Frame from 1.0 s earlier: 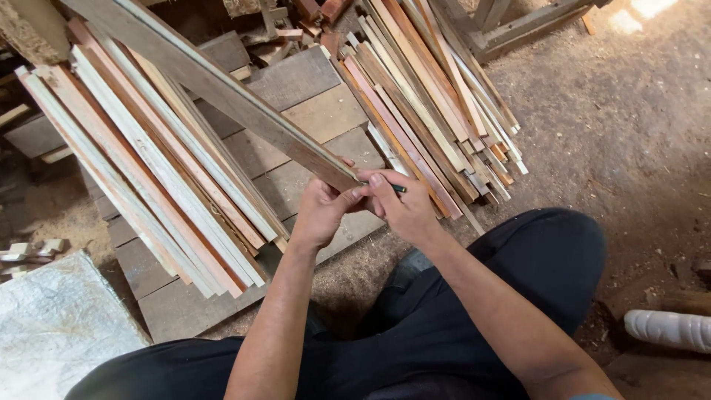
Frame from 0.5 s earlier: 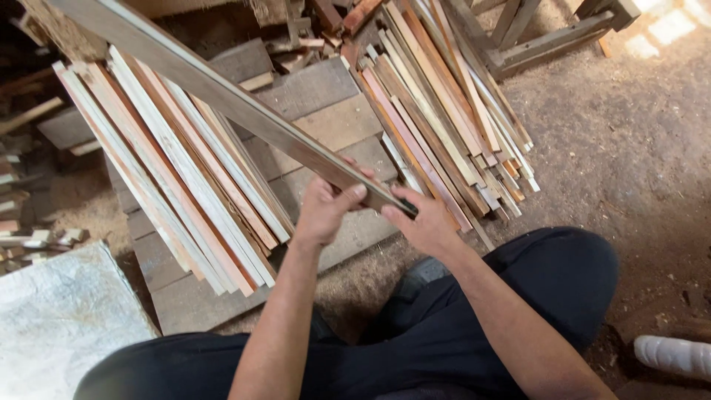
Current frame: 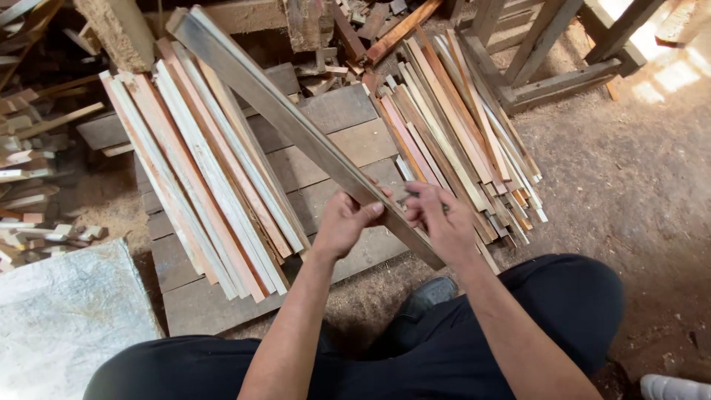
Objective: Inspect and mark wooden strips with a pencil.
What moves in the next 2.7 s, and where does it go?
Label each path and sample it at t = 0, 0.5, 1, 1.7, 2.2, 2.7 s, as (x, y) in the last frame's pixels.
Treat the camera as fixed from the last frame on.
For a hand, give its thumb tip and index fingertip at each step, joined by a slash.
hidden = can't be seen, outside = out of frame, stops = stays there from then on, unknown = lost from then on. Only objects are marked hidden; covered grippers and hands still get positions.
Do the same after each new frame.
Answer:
long wooden strips held together: (308, 138) (279, 137) (300, 139) (396, 200) (394, 203) (339, 166)
dark pencil: (424, 199) (423, 219) (414, 225) (402, 119) (402, 124) (412, 189)
left hand: (383, 206)/(374, 183) (368, 200)/(359, 179) (372, 196)/(367, 175) (424, 241)/(421, 222) (420, 243)/(417, 228) (387, 208)/(378, 192)
right hand: (426, 188)/(408, 184) (416, 206)/(399, 216) (397, 224)/(397, 217) (397, 109)/(373, 94) (390, 109)/(367, 105) (397, 177)/(383, 182)

